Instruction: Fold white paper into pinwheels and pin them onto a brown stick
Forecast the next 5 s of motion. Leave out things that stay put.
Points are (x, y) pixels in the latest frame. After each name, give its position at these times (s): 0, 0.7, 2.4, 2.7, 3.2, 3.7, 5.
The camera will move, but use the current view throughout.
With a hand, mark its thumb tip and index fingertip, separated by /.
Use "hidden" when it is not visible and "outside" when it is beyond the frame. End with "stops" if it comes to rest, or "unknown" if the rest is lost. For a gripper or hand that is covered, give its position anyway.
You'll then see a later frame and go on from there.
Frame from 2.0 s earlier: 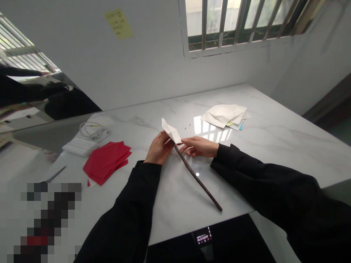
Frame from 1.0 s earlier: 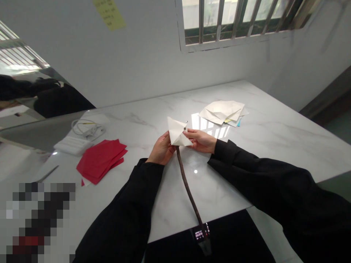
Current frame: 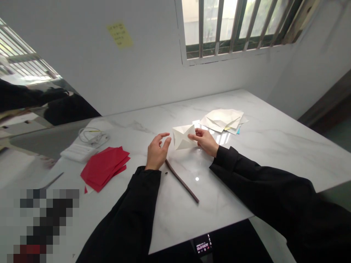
creased white paper: (184, 137) (180, 136) (174, 140) (176, 138) (179, 136) (175, 138) hidden
left hand: (172, 138)/(171, 135) (177, 142)/(168, 129) (169, 137)/(170, 133) (173, 143)/(172, 132) (170, 140)/(169, 134) (166, 138)/(167, 128) unknown
right hand: (187, 135)/(189, 134) (183, 144)/(189, 124) (186, 138)/(185, 127) (189, 135)/(188, 127) (190, 134)/(188, 127) (187, 138)/(186, 131) (184, 143)/(182, 139)

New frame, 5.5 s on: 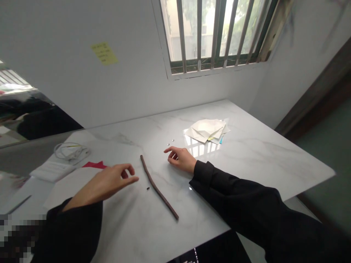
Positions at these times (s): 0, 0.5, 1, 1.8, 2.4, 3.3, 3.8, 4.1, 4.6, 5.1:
brown stick: (156, 189) (156, 189) (156, 189) (156, 189) (160, 197) (172, 214) stops
creased white paper: (207, 127) (207, 127) (207, 127) (207, 127) (207, 127) (206, 128) (205, 127) (198, 120) (169, 145) (166, 158)
small dark pushpin: (148, 188) (149, 188) (156, 178) (168, 160) (168, 160) (168, 160) (168, 160) (168, 160) hidden hidden
left hand: (141, 175)/(135, 176) (151, 186)/(148, 189) (165, 154)/(166, 154) (167, 156)/(167, 151) (149, 154)/(150, 151) (167, 159)/(168, 158) (166, 159)/(168, 157) (164, 154)/(167, 152) (154, 146)/(163, 148) (164, 152)/(165, 148)
right hand: (170, 160)/(164, 154) (169, 162)/(162, 153) (171, 158)/(165, 151) (174, 152)/(171, 150) (177, 158)/(174, 157) (204, 135)/(205, 126) (209, 131)/(207, 129) (206, 120)/(207, 119) (180, 138)/(181, 133) (170, 155)/(170, 148)

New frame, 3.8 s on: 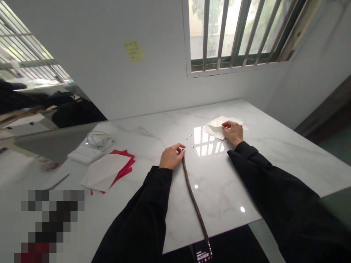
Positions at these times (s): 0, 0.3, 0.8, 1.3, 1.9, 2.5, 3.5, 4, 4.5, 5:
creased white paper: (222, 123) (218, 115) (191, 136) (190, 147) (190, 149) (190, 147) (195, 138) (194, 142) (188, 132) (187, 130)
left hand: (184, 150)/(186, 149) (184, 144)/(186, 144) (177, 136)/(183, 140) (186, 142)/(185, 140) (184, 140)/(187, 140) (188, 143)/(187, 141) (193, 147)/(189, 146) (192, 146)/(188, 143) (186, 142)/(181, 141) (186, 140)/(181, 137)
right hand: (225, 127)/(223, 125) (225, 116)/(225, 114) (201, 131)/(200, 127) (192, 146)/(190, 140) (191, 147)/(189, 142) (190, 148)/(188, 143) (195, 141)/(196, 138) (193, 142)/(194, 140) (191, 146)/(190, 140) (191, 145)/(190, 143)

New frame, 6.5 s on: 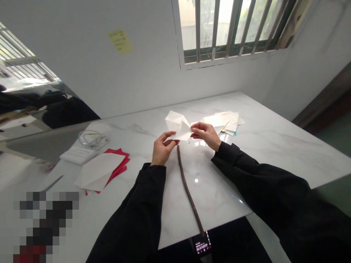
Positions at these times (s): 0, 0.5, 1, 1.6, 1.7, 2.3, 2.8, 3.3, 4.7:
left hand: (178, 141)/(175, 134) (176, 135)/(174, 136) (175, 136)/(170, 134) (179, 137)/(177, 137) (179, 137)/(178, 136) (181, 138)/(179, 137) (183, 140)/(182, 137) (182, 139)/(180, 137) (174, 135)/(172, 143)
right hand: (191, 130)/(191, 129) (188, 131)/(188, 131) (188, 132)/(190, 128) (186, 135)/(188, 139) (184, 138)/(187, 142) (186, 132)/(185, 137) (186, 134)/(187, 138) (184, 137)/(184, 139) (187, 133)/(190, 139)

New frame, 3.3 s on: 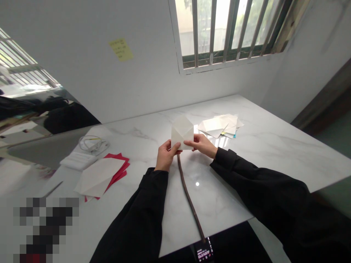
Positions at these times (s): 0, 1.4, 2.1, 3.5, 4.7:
creased white paper: (182, 133) (179, 128) (176, 138) (183, 143) (184, 145)
left hand: (182, 143)/(180, 141) (174, 139)/(173, 147) (177, 141)/(175, 140) (181, 145)/(179, 137) (182, 146)/(181, 141)
right hand: (183, 141)/(184, 142) (187, 137)/(190, 143) (182, 149)/(189, 152) (189, 138)/(187, 134) (189, 140)/(182, 133)

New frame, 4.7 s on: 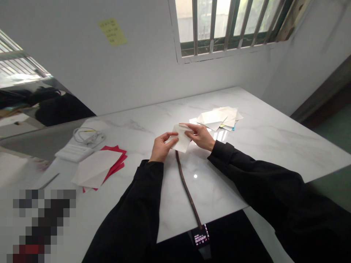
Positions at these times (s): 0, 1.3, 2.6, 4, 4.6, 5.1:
creased white paper: (182, 138) (176, 137) (181, 137) (170, 132) stops
right hand: (186, 133)/(179, 126) (184, 133)/(181, 131) (189, 120)/(182, 128) (182, 134)/(184, 140) (186, 125)/(180, 130) (183, 132)/(182, 132)

